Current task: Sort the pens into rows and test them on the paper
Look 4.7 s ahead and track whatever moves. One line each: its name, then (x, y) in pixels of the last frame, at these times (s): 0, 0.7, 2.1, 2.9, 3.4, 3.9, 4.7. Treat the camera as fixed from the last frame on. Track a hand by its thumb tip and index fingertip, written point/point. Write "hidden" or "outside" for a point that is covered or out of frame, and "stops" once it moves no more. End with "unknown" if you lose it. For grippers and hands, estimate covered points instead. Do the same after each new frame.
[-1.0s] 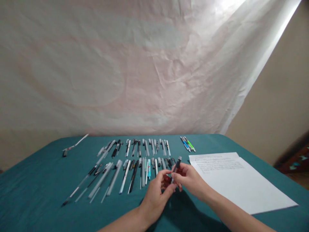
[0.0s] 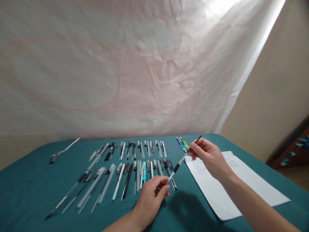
clear gel pen with black grip: (175, 171) (166, 170) (168, 173) stops
right hand: (192, 145)/(192, 148) (179, 157)/(176, 158) (182, 162)/(177, 163) (178, 162)/(175, 160) (176, 165)/(174, 164) (177, 162)/(175, 166) (176, 161)/(173, 162)

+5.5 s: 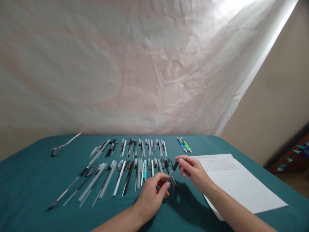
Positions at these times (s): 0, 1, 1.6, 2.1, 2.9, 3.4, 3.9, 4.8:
clear gel pen with black grip: (171, 173) (174, 174) (175, 173) (226, 165) (227, 169) (227, 169) (226, 169) (183, 190)
left hand: (170, 184)/(172, 182) (172, 184)/(173, 183) (168, 181)/(173, 180) (177, 199)/(184, 194) (175, 195)/(180, 186) (175, 196)/(179, 187) (175, 195)/(179, 187) (175, 196)/(173, 179)
right hand: (181, 161)/(177, 160) (182, 161)/(176, 163) (180, 165)/(175, 160) (213, 164)/(212, 167) (215, 169)/(217, 174) (215, 170)/(217, 174) (215, 170)/(217, 174) (178, 175)/(172, 170)

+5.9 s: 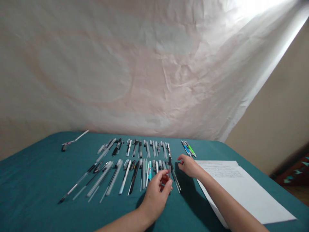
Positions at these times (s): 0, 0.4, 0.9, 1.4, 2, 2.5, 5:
clear gel pen with black grip: (170, 170) (174, 171) (175, 171) (173, 171) (170, 173) (170, 162) (194, 150)
clear pen cap with black clip: (179, 162) (180, 151) (180, 152) (175, 159) (175, 162) (173, 149) hidden
left hand: (171, 180)/(171, 173) (174, 185)/(175, 176) (174, 185)/(176, 177) (172, 184)/(175, 177) (170, 181)/(173, 174) (170, 174)/(171, 167) (167, 180)/(169, 176)
right hand: (180, 163)/(178, 159) (183, 146)/(180, 142) (182, 148)/(179, 144) (177, 154)/(176, 152) (178, 155)/(176, 152) (170, 161)/(169, 159) unknown

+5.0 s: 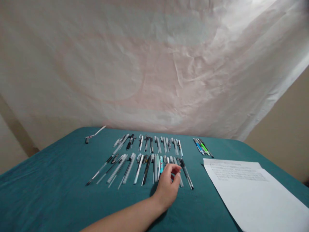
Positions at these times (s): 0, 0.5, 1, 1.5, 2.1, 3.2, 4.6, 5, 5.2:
clear gel pen with black grip: (187, 175) (187, 175) (187, 175) (190, 170) (191, 163) (196, 165) (186, 161) stops
left hand: (179, 174)/(182, 170) (179, 173)/(182, 169) (175, 167)/(179, 168) (176, 165)/(180, 167) (184, 173)/(184, 169) (190, 178)/(195, 174) (185, 172)/(188, 166) (185, 172)/(188, 169) (185, 173)/(187, 170)

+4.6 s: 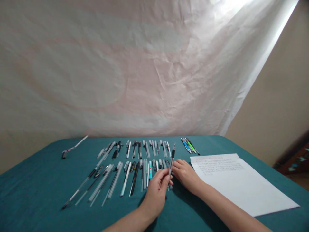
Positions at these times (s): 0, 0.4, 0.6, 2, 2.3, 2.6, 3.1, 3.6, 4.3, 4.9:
clear gel pen with black grip: (171, 164) (171, 166) (171, 166) (179, 169) stops
left hand: (169, 176)/(173, 170) (170, 176)/(173, 172) (170, 177)/(173, 173) (172, 180)/(177, 173) (172, 178)/(175, 174) stops
right hand: (172, 173)/(171, 174) (172, 173)/(173, 175) (178, 165)/(176, 166) (194, 155)/(191, 156) (193, 159)/(190, 160) (190, 158)/(191, 163) (193, 161)/(189, 160) (192, 158)/(195, 168) (192, 161)/(191, 163) (191, 159)/(194, 166)

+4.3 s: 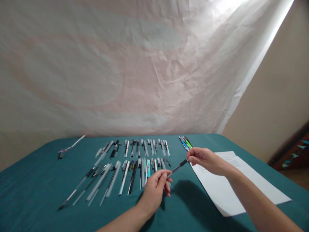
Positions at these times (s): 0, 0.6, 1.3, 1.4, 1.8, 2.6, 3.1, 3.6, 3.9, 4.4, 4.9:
clear gel pen with black grip: (176, 169) (176, 169) (177, 169) (177, 168) (176, 168) (176, 169) (173, 164) (210, 149) (224, 163) (231, 164) (230, 165)
left hand: (167, 173)/(172, 173) (167, 173)/(172, 173) (168, 174)/(172, 173) (168, 174)/(172, 173) (167, 173)/(172, 173) (167, 173)/(171, 172) (166, 171)/(169, 169) (177, 188)/(183, 182) (176, 190)/(183, 184) (177, 192)/(179, 181) (178, 192)/(180, 182)
right hand: (190, 159)/(189, 161) (189, 157)/(192, 164) (190, 159)/(190, 162) (190, 161)/(188, 161) (190, 160)/(189, 161) (190, 161)/(189, 162) (182, 166)/(175, 158) (204, 152)/(202, 154) (217, 161)/(214, 162) (219, 163)/(221, 169) (217, 165)/(220, 170)

